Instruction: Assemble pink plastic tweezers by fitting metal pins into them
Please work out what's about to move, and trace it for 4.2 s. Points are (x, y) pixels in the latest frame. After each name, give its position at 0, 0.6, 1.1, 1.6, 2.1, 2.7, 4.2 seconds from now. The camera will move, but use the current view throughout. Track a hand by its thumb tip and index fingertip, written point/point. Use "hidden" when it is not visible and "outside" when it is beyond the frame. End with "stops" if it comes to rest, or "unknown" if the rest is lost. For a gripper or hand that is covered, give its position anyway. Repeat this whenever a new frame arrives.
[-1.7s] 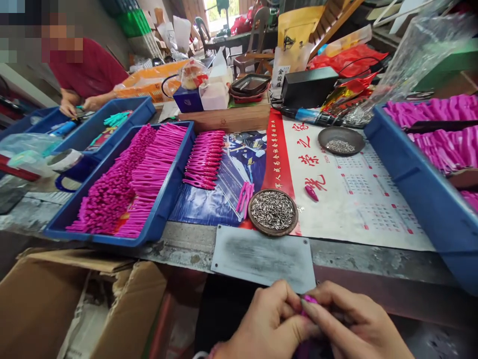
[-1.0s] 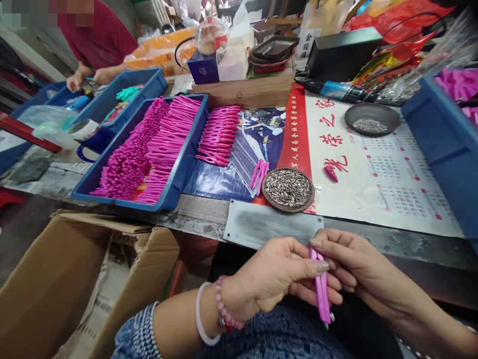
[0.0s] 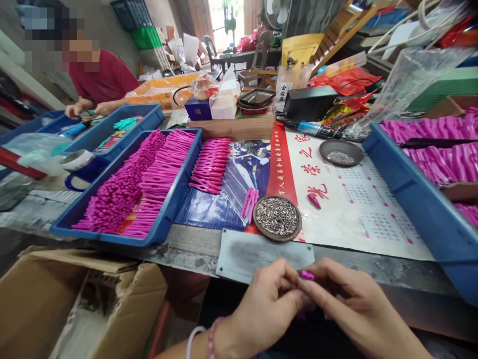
pink plastic tweezer body: (305, 292) (315, 257) (323, 268) (339, 312) (332, 326) (334, 332) (296, 335)
left hand: (317, 287)/(304, 287) (321, 261)/(307, 262) (346, 264)/(324, 263) (324, 264)/(329, 283) (309, 273)/(336, 285) (315, 279)/(345, 289) (304, 323)/(307, 326)
right hand: (299, 280)/(306, 294) (313, 255)/(313, 264) (318, 250)/(324, 264) (326, 262)/(333, 276) (318, 274)/(328, 288) (314, 276)/(328, 291) (271, 281)/(289, 294)

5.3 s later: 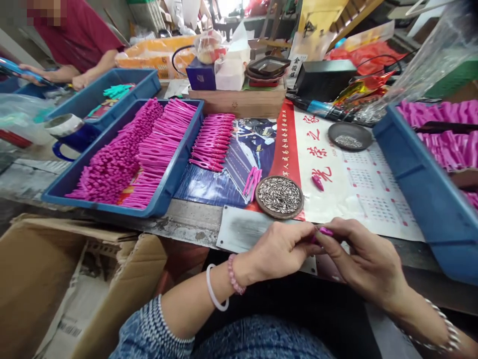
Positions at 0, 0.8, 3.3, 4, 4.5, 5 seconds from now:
pink plastic tweezer body: (323, 235) (330, 257) hidden (302, 296) (299, 295) (296, 294)
dark pink plastic cap: (317, 182) (317, 182) (305, 203) (318, 269) (309, 265) (301, 269)
left hand: (324, 245)/(332, 250) (357, 258)/(344, 260) unknown
right hand: (319, 233)/(318, 234) (324, 223)/(332, 237) (306, 209)/(311, 204) (318, 243)/(307, 259) (310, 240)/(312, 262) (294, 245)/(308, 265)

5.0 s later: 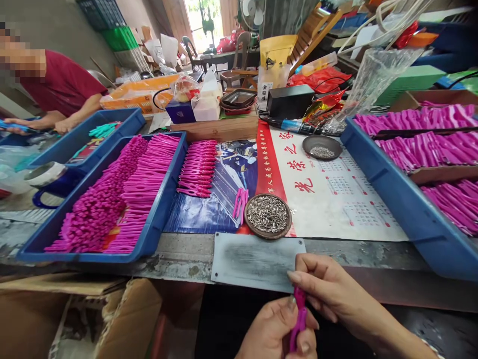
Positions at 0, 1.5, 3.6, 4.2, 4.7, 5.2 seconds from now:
pink plastic tweezer body: (298, 327) (280, 319) (266, 284) (253, 299) (270, 315) (276, 315)
dark pink plastic cap: (300, 296) (280, 293) (267, 259) (252, 266) (272, 283) (279, 285)
left hand: (294, 300)/(310, 321) (271, 290)/(288, 307) (256, 261)/(273, 271) (249, 267)/(260, 278) (263, 277)/(280, 313) (272, 283)/(284, 294)
right hand: (286, 272)/(306, 290) (269, 267)/(286, 290) (275, 208)/(276, 215) (323, 276)/(314, 275) (286, 296)/(298, 309) (287, 291)/(290, 298)

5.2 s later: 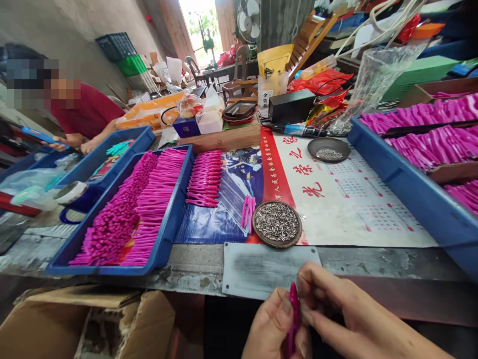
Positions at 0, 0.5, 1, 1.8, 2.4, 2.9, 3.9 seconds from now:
pink plastic tweezer body: (293, 331) (302, 336) (294, 322) (294, 316) (254, 318) (273, 314) (296, 331)
dark pink plastic cap: (294, 298) (301, 302) (293, 290) (296, 288) (255, 280) (274, 284) (295, 305)
small metal pin: hidden hidden hidden hidden hidden (279, 241) (289, 318)
left hand: (285, 295)/(300, 308) (292, 302)/(313, 314) (285, 287)/(303, 304) (284, 288)/(304, 305) (252, 280)/(266, 287) (266, 283)/(284, 295) (289, 323)/(295, 318)
right hand: (302, 305)/(305, 313) (295, 314)/(296, 311) (291, 305)/(287, 297) (284, 235)/(284, 239) (276, 211)/(280, 218) (285, 238)/(286, 245) (289, 312)/(292, 314)

